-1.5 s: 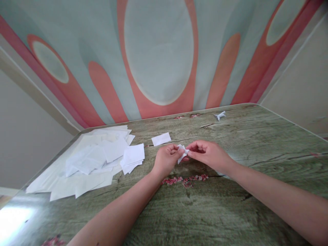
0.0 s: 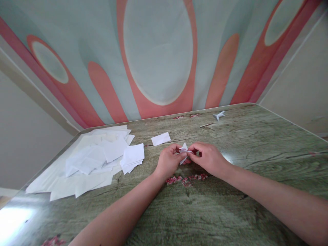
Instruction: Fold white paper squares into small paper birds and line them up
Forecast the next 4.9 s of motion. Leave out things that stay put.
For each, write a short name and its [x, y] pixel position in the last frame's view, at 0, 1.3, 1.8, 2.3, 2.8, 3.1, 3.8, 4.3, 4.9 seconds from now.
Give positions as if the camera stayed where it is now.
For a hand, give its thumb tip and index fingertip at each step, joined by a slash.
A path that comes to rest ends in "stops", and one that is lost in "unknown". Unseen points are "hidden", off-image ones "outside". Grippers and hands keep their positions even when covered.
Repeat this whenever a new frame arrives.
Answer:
small white paper bird: [184, 152] [185, 154] [229, 114] [228, 116] [226, 114] [227, 112] [226, 115] hidden hidden
left hand: [190, 154]/[186, 152] [191, 160]/[186, 151] [191, 161]/[190, 157] [192, 162]/[191, 160] [191, 162]/[191, 160] [191, 161]/[191, 160] [192, 161]/[191, 160] [192, 161]/[191, 160] [158, 138]/[156, 127]
right hand: [189, 153]/[190, 156] [189, 152]/[190, 156] [231, 111]/[230, 111] [231, 113]/[232, 110] [234, 113]/[236, 110] [230, 113]/[232, 111] [228, 113]/[230, 111] [221, 111]/[219, 112] [215, 115]/[212, 111]

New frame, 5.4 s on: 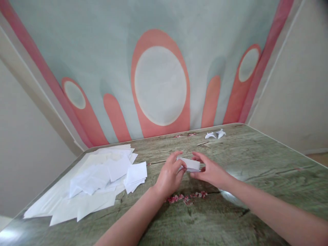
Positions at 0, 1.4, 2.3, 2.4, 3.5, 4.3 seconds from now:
folded white paper sheet: [189, 165] [191, 182] [195, 186] [194, 183] [186, 178] [190, 180]
left hand: [184, 169]/[188, 169] [185, 173]/[183, 180] [192, 183]/[188, 188] [192, 183]/[189, 190] [188, 177]/[190, 182] [190, 181]/[193, 187]
right hand: [192, 174]/[192, 154] [191, 178]/[194, 185] [191, 177]/[199, 185] [192, 176]/[196, 183] [195, 184]/[190, 184] [192, 180]/[197, 185]

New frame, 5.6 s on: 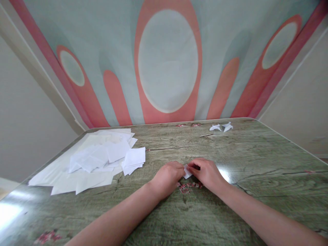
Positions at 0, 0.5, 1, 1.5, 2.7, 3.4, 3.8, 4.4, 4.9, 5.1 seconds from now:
left hand: [183, 180]/[186, 180] [181, 183]/[186, 182] [179, 189]/[189, 179] [171, 190]/[188, 182] [181, 181]/[188, 176] [183, 179]/[187, 168] [177, 172]/[181, 176] [177, 182]/[182, 181] [176, 180]/[183, 181] [177, 176]/[178, 180]
right hand: [189, 167]/[189, 169] [198, 187]/[187, 179] [200, 187]/[189, 180] [201, 184]/[193, 176] [201, 175]/[202, 188] [196, 179]/[192, 169] [193, 181]/[187, 172] [193, 182]/[186, 175] [193, 183]/[189, 181] [194, 178]/[195, 183]

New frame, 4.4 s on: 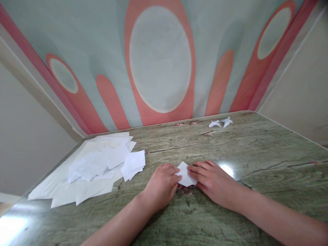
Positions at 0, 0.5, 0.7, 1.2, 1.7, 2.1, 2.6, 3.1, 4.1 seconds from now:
left hand: [179, 184]/[184, 183] [178, 182]/[185, 182] [179, 178]/[180, 182] [180, 176]/[175, 180] [182, 181]/[178, 184] [178, 175]/[176, 181] [178, 176]/[175, 183] [178, 176]/[175, 181] [179, 182]/[189, 176]
right hand: [195, 183]/[188, 176] [195, 184]/[191, 182] [196, 179]/[198, 183] [197, 176]/[203, 181] [197, 175]/[200, 181] [195, 171]/[202, 176] [196, 170]/[201, 175] [195, 170]/[203, 175] [196, 171]/[196, 172]

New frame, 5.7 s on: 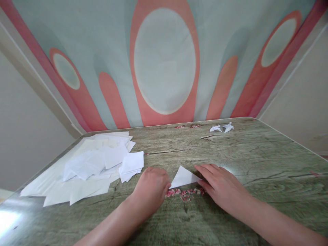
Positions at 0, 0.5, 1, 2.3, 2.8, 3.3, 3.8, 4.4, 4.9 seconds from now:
left hand: [170, 186]/[172, 184] [182, 186]/[187, 183] unknown
right hand: [204, 181]/[196, 172] [193, 186]/[193, 190] [197, 183]/[191, 182] [195, 175]/[201, 180] [196, 175]/[195, 177] [214, 165]/[208, 166] [228, 124]/[229, 125] [226, 127]/[227, 128] [225, 129]/[225, 129]

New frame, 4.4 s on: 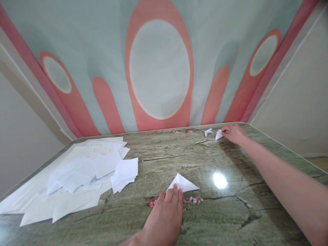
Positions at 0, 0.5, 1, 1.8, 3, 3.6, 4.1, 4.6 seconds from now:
left hand: [179, 211]/[182, 192] [179, 210]/[181, 192] [179, 210]/[182, 192] [180, 212]/[182, 191] [180, 212]/[183, 191] [179, 209]/[182, 191] [168, 213]/[173, 195] [162, 211]/[166, 200]

